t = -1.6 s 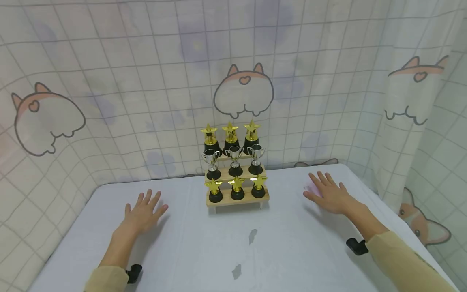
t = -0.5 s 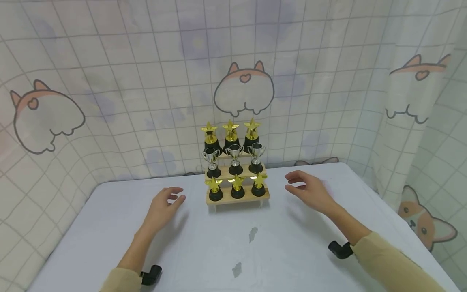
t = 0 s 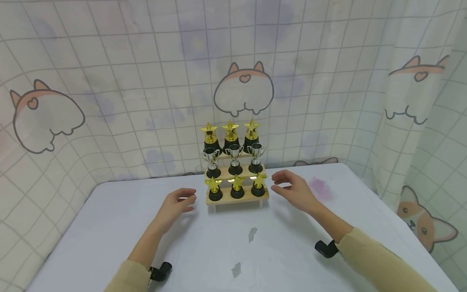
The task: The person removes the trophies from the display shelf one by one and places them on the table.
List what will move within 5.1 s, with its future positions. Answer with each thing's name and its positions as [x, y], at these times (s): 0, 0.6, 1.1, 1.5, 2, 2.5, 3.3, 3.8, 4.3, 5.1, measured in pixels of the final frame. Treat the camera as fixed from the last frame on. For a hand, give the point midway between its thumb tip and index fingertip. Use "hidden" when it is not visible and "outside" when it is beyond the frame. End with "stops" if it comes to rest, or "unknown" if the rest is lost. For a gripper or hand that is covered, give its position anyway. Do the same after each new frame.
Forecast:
small gold star trophy: [258, 184] [258, 184] [258, 184] [258, 185] [259, 185] [259, 184] [261, 184] [258, 190] [250, 199] [238, 212]
left hand: [196, 192] [206, 192] stops
right hand: [270, 181] [262, 181] [259, 184] [258, 187] [258, 187] [257, 186] [260, 185] [255, 191] [248, 198] [236, 212]

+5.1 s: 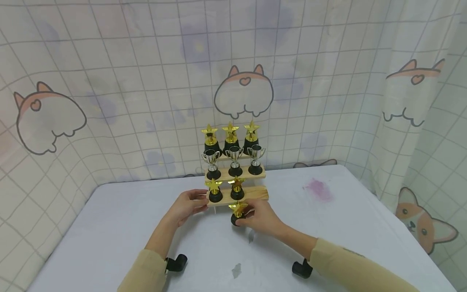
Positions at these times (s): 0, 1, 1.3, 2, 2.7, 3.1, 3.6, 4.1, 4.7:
small gold star trophy: [238, 213] [229, 224] [227, 223] [217, 224] stops
right hand: [236, 213] [229, 222] [228, 222] [219, 222] [217, 220] [223, 221] [234, 216] [241, 201] [243, 189]

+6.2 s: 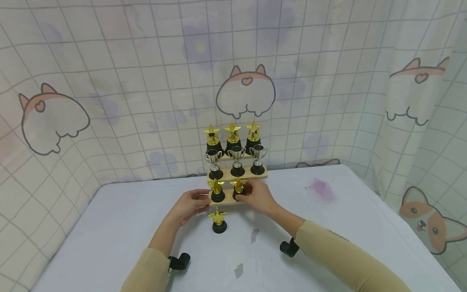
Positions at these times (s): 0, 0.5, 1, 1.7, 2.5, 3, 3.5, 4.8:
small gold star trophy: [239, 190] [238, 190] [240, 190] [240, 192] [243, 200] [245, 209] [243, 217] [242, 218]
right hand: [238, 191] [238, 191] [239, 191] [240, 195] [241, 202] [243, 211] [240, 218] [240, 218]

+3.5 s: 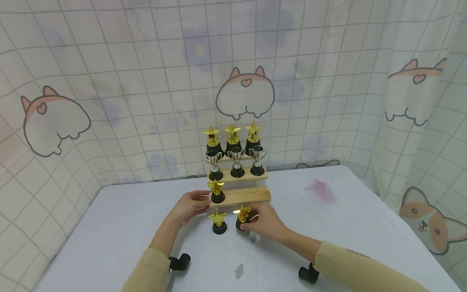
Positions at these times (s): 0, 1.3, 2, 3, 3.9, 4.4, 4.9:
right hand: [240, 219] [240, 219] [246, 215] [233, 195] [221, 192] stops

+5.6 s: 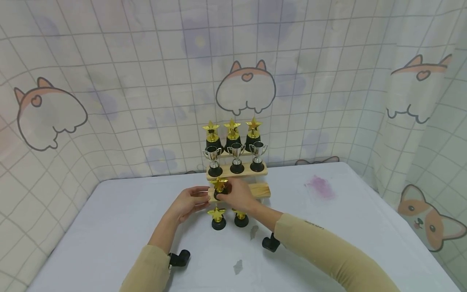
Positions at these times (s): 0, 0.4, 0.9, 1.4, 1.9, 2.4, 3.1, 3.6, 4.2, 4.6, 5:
small gold star trophy: [220, 189] [221, 189] [230, 188] [238, 185] [245, 187] [254, 191] [259, 201] [260, 206] [260, 211] stops
right hand: [219, 188] [220, 188] [228, 187] [237, 187] [244, 188] [252, 192] [257, 200] [258, 206] [258, 209] stops

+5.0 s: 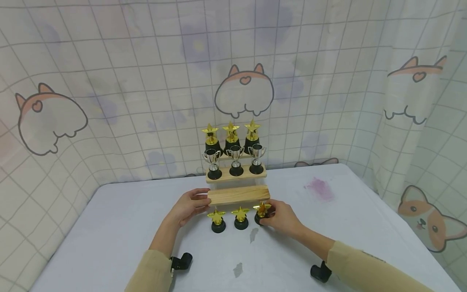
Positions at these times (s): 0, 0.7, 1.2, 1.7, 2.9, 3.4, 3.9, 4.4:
right hand: [259, 212] [272, 207] [271, 186] [265, 172] [255, 162] [255, 163] [256, 165] [257, 170]

